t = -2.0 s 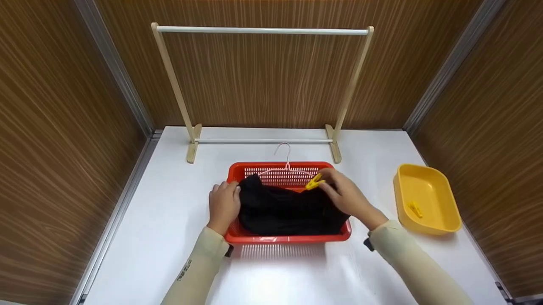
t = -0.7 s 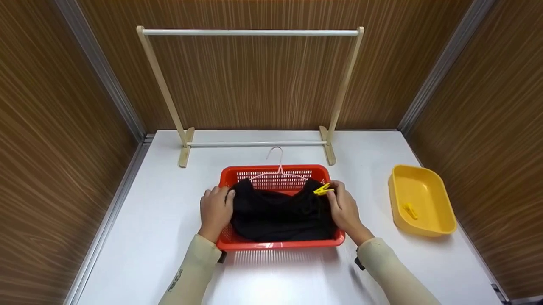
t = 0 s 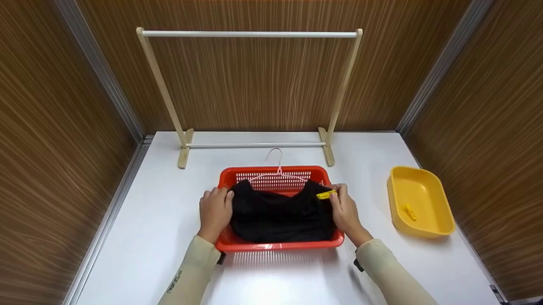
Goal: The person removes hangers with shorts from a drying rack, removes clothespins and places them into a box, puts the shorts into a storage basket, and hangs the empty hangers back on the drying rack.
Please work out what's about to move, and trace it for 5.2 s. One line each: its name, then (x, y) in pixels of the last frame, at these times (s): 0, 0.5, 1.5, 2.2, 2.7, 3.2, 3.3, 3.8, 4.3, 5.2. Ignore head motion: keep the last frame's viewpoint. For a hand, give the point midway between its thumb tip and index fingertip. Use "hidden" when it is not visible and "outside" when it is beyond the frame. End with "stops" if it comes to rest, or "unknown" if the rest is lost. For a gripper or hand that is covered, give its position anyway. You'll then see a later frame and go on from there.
yellow clothespin: (326, 195) (329, 199) (330, 197) (388, 180) (421, 200) (426, 199) (427, 199) (428, 194) (428, 199) (428, 209)
right hand: (335, 189) (337, 191) (339, 189) (390, 177) (425, 196) (431, 195) (432, 195) (434, 190) (435, 188) (350, 177)

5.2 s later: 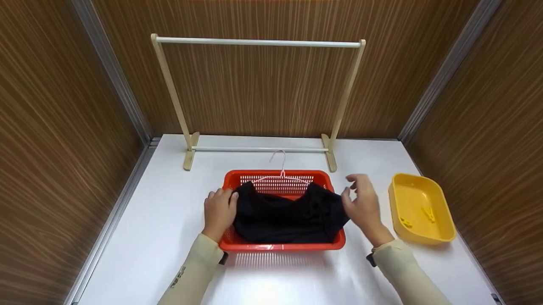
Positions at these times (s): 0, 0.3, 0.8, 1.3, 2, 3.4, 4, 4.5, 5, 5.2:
right hand: (352, 182) (334, 189) (329, 194) (328, 193) (325, 186) (323, 195) stops

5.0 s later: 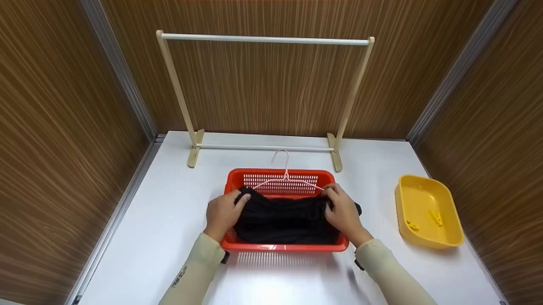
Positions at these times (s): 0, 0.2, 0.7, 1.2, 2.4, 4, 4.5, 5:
pink wire hanger: (286, 181) (286, 181) (287, 182) (286, 182) (289, 181) (271, 170) (272, 176) (276, 182)
left hand: (249, 198) (249, 198) (249, 198) (250, 198) (249, 190) (234, 188) (236, 188) (239, 190)
right hand: (328, 196) (328, 196) (326, 195) (326, 194) (336, 195) (356, 192) (378, 176) (356, 175)

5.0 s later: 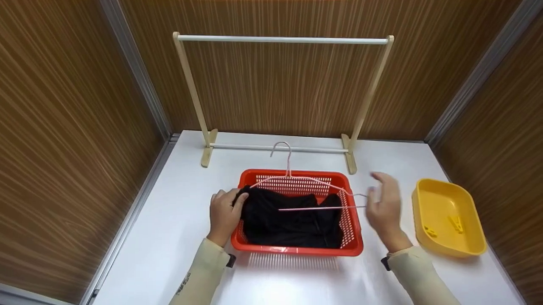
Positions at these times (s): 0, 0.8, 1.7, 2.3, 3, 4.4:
right hand: (372, 179) (341, 200) stops

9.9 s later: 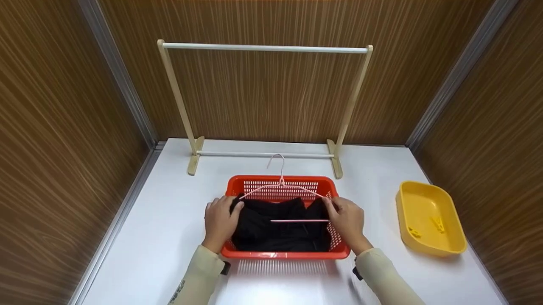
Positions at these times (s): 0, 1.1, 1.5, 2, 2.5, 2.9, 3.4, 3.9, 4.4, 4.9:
pink wire hanger: (282, 194) (288, 194) (300, 193) (305, 194) (315, 196) (338, 192) (340, 177) (305, 173) (287, 181) (287, 180)
left hand: (246, 199) (246, 199) (247, 200) (248, 201) (248, 202) (248, 200) (251, 203) stops
right hand: (332, 203) (337, 202) (352, 200) (357, 202) (365, 207) (385, 211) (380, 205) (349, 193) (334, 195) (333, 195)

